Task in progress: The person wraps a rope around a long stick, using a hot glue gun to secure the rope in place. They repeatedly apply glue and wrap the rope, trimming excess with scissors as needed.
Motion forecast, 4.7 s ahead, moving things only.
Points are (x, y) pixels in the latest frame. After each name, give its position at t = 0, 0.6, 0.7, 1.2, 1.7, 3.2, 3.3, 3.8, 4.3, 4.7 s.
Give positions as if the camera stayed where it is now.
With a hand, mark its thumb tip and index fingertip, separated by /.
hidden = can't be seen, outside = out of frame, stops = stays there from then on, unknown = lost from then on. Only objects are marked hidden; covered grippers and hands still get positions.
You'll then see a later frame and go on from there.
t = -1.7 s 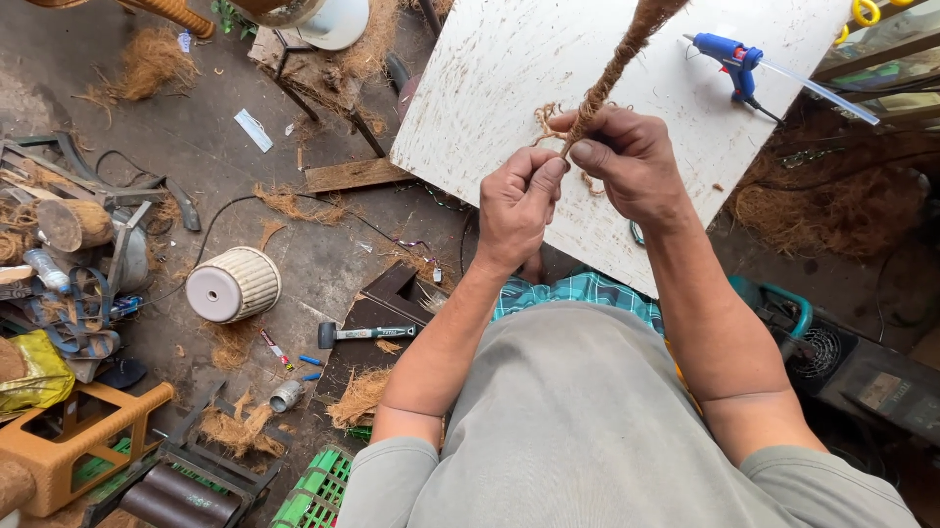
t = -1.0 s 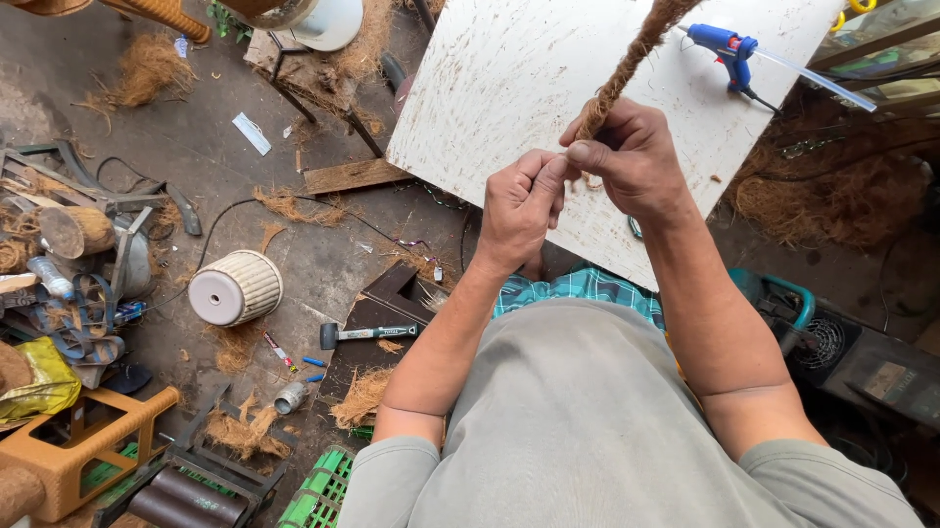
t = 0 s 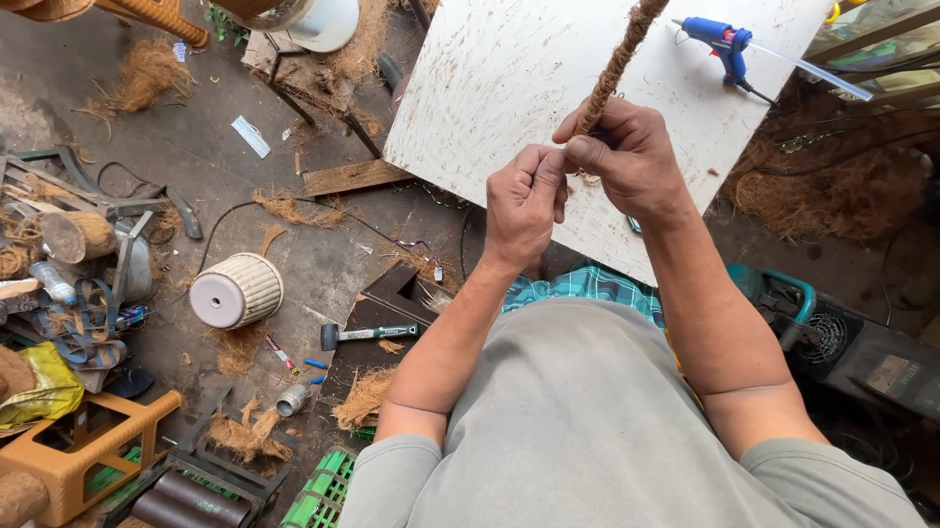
long stick with coconut-fiber head: (614, 70) (628, 73) (634, 77) (638, 74) (606, 75) (403, 56) (414, 54) (511, 45) (570, 36) (599, 40)
brown coir rope: (590, 114) (600, 117) (600, 122) (600, 122) (578, 130) (501, 125) (478, 102) (502, 91) (557, 68) (581, 79)
left hand: (557, 150)/(573, 168) (572, 163)/(574, 160) (572, 167)/(574, 165) (570, 168)/(564, 177) (555, 159)/(547, 196) (394, 93)/(420, 119) (402, 96)/(431, 116) (487, 104)/(511, 95) (535, 127)/(534, 129) (549, 134)/(564, 159)
right hand: (559, 142)/(557, 132) (573, 146)/(574, 134) (568, 154)/(579, 138) (568, 149)/(582, 143) (561, 153)/(556, 147) (609, 147)/(607, 163) (613, 197)/(614, 148) (492, 115)/(491, 110) (543, 87)/(563, 93) (566, 98)/(556, 95)

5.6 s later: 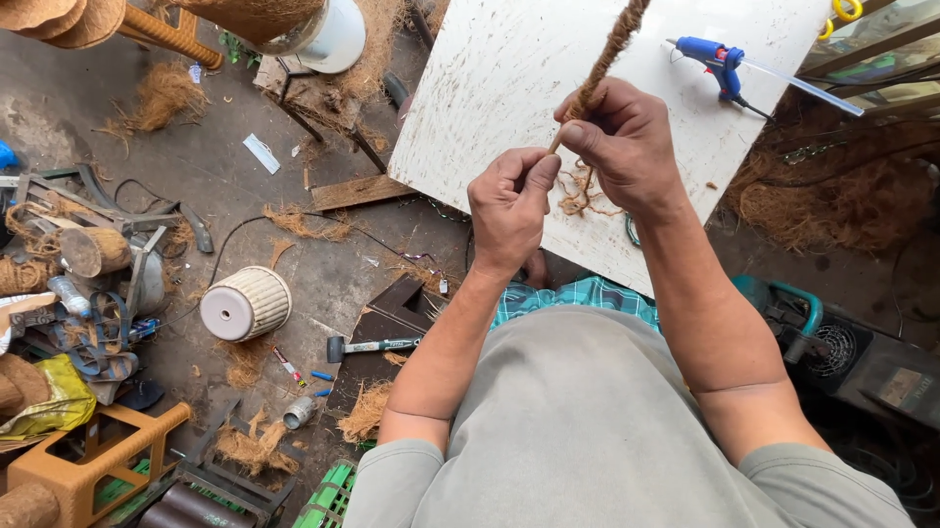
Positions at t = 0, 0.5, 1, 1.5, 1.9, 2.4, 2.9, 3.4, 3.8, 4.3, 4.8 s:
long stick with coconut-fiber head: (599, 69) (603, 67) (627, 20) outside (636, 7) (623, 6) (641, 38) (667, 27) (632, 44) (642, 37) (661, 40)
brown coir rope: (577, 106) (582, 106) (596, 85) (596, 107) (588, 136) (577, 144) (589, 166) (603, 164) (587, 173) (591, 155) (586, 156)
left hand: (553, 160)/(551, 159) (560, 166)/(560, 156) (548, 154)/(562, 164) (557, 195)/(563, 206) (566, 208)/(585, 221) (561, 214)/(564, 218) (575, 235)/(585, 243) (594, 223)/(596, 232) (569, 224)/(585, 236) (578, 214)/(580, 220) (569, 213)/(565, 214)
right hand: (560, 130)/(563, 113) (561, 131)/(591, 130) (563, 116)/(559, 112) (563, 147)/(572, 148) (591, 156)/(576, 154) (556, 176)/(558, 176) (563, 211)/(558, 196) (590, 197)/(580, 189) (590, 195)/(566, 189) (567, 184)/(570, 174) (557, 196)/(551, 179)

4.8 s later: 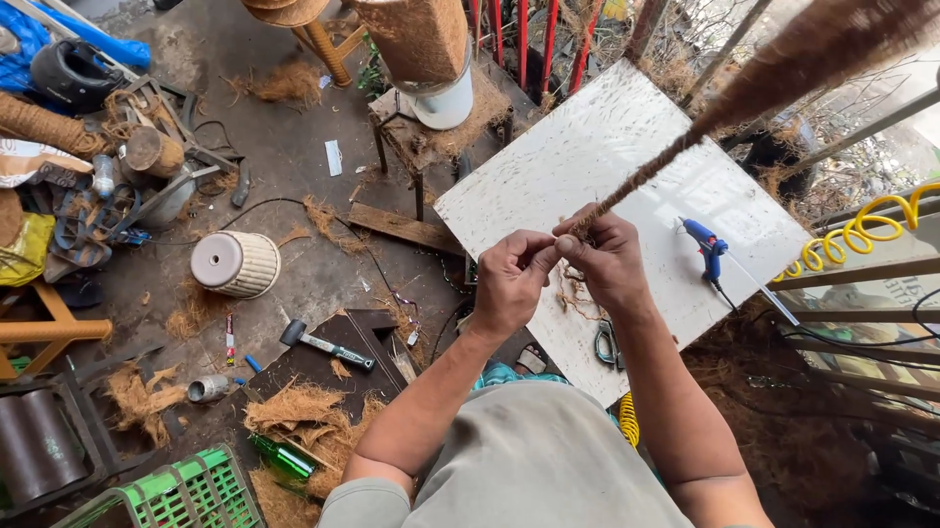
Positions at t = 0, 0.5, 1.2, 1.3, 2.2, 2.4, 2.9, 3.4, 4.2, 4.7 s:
long stick with coconut-fiber head: (656, 164) (610, 139) (643, 152) (630, 142) (638, 146) stops
brown coir rope: (586, 220) (561, 217) (581, 220) (572, 218) (587, 213) (580, 218) (587, 214) (584, 213) (591, 211) (594, 213)
left hand: (559, 242)/(555, 247) (540, 238)/(549, 248) (562, 244)/(563, 248) (556, 241)/(562, 246) (561, 246)/(564, 250) (554, 245)/(565, 254) (558, 242)/(569, 251) (572, 242)/(573, 244) (574, 244)/(572, 248) (567, 244)/(574, 264)
right hand: (555, 237)/(556, 226) (559, 233)/(542, 216) (561, 232)/(573, 236) (563, 231)/(563, 227) (568, 225)/(577, 219) (574, 230)/(559, 218) (564, 229)/(563, 220) (579, 226)/(570, 218) (570, 224)/(578, 215) (579, 224)/(577, 219)

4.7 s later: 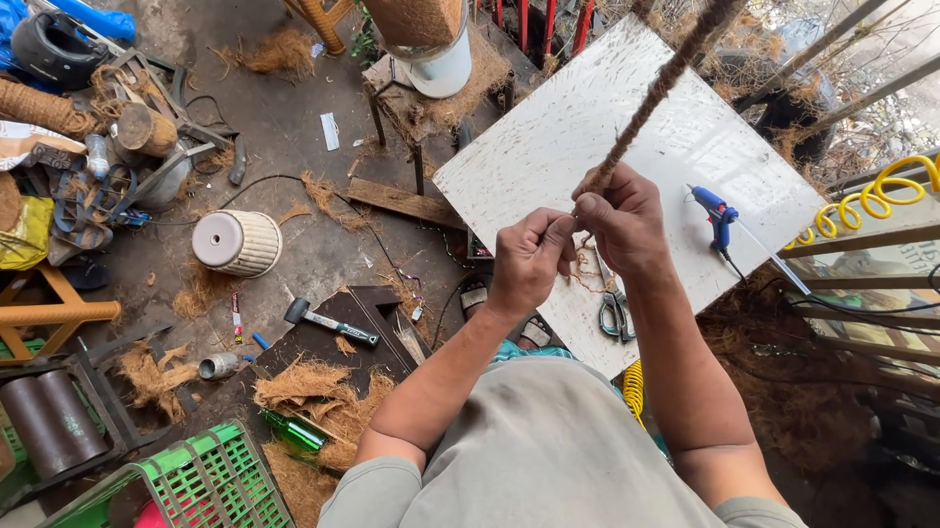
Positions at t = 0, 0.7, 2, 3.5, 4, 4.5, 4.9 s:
long stick with coconut-fiber head: (646, 107) (667, 114) (654, 116) (611, 113) (589, 111) (590, 107) (560, 106)
brown coir rope: (598, 182) (595, 189) (585, 193) (566, 194) (560, 193) (556, 184) (545, 185)
left hand: (570, 216)/(577, 236) (574, 222)/(570, 221) (569, 218)/(565, 222) (549, 210)/(562, 224) (546, 202)/(560, 217) (548, 194)/(554, 215) (534, 190)/(545, 212)
right hand: (582, 195)/(580, 189) (572, 203)/(574, 198) (567, 204)/(576, 199) (558, 201)/(550, 199) (567, 205)/(556, 203) (557, 194)/(549, 197) (553, 193)/(545, 188)

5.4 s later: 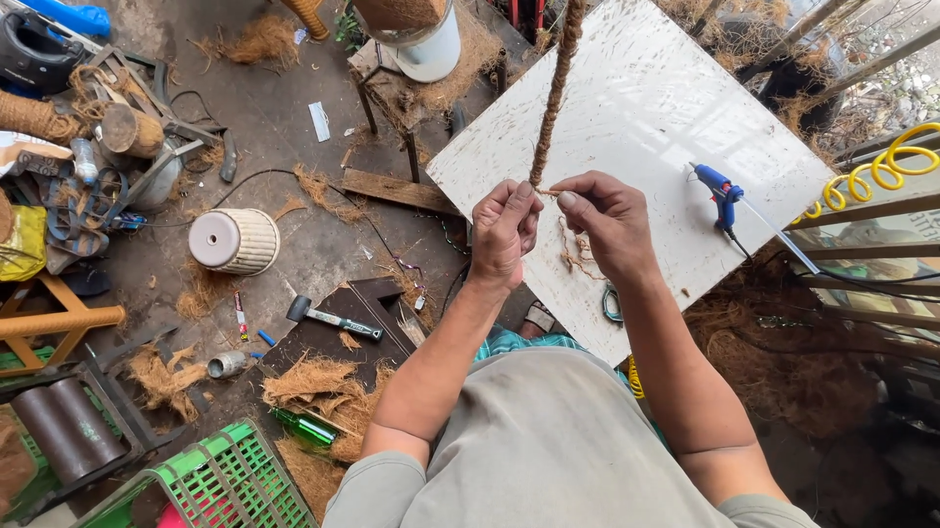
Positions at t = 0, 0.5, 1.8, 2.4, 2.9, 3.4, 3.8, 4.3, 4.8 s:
long stick with coconut-fiber head: (557, 94) (590, 100) (593, 106) (569, 106) (569, 108) (578, 109) (564, 96) (550, 78) (564, 94)
brown coir rope: (543, 188) (560, 194) (552, 187) (549, 194) (553, 197) (556, 203) (542, 199) (537, 191) (546, 196)
left hand: (526, 184)/(538, 206) (546, 195)/(557, 229) (543, 193)/(552, 214) (532, 187)/(544, 207) (531, 188)/(543, 208) (537, 194)/(545, 212) (526, 192)/(535, 211) (521, 183)/(533, 203) (534, 182)/(543, 201)
right hand: (561, 197)/(554, 189) (562, 196)/(565, 189) (551, 194)/(550, 195) (566, 200)/(563, 191) (581, 199)/(577, 191) (582, 205)/(576, 196) (603, 225)/(597, 212) (708, 256)/(720, 262) (634, 213)/(622, 205)

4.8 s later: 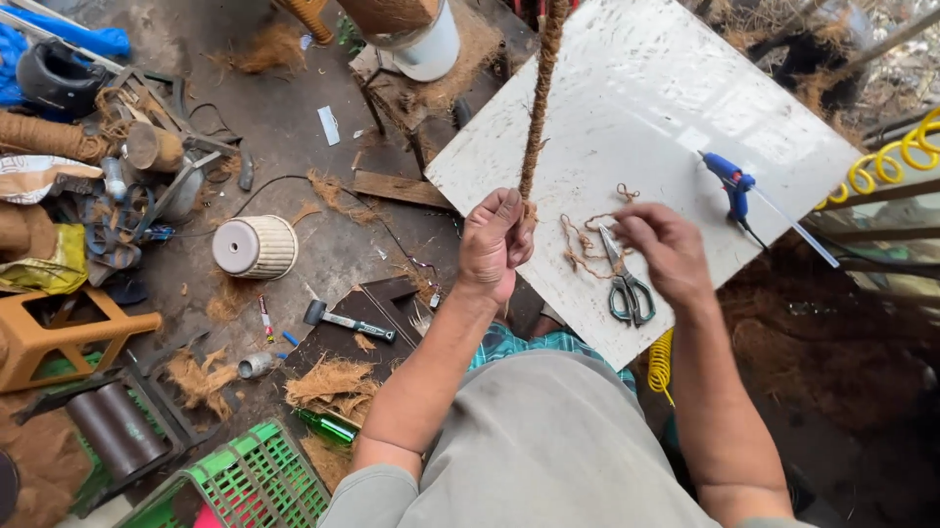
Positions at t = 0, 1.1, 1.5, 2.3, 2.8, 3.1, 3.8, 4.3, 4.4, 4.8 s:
long stick with coconut-fiber head: (540, 100) (590, 82) (564, 97) (576, 79) (579, 75) (584, 74) (593, 84) (566, 110) (553, 112) (546, 86)
brown coir rope: (529, 205) (553, 185) (546, 191) (552, 185) (556, 182) (561, 180) (570, 185) (557, 201) (548, 199) (538, 192)
left hand: (515, 191)/(526, 210) (542, 191)/(540, 211) (540, 190)/(535, 212) (545, 190)/(540, 204) (551, 188)/(550, 206) (553, 186)/(552, 193) (560, 187)/(557, 191) (550, 185)/(546, 187) (540, 186)/(538, 189) (529, 190)/(527, 190)
right hand: (626, 216)/(614, 207) (539, 202)/(551, 188) (538, 200)/(547, 191) (553, 194)/(554, 192) (556, 193)/(556, 194) (563, 194)/(563, 195) (579, 196)/(580, 196) (612, 208)/(602, 209) (636, 232)/(633, 238) (727, 248)/(771, 236)

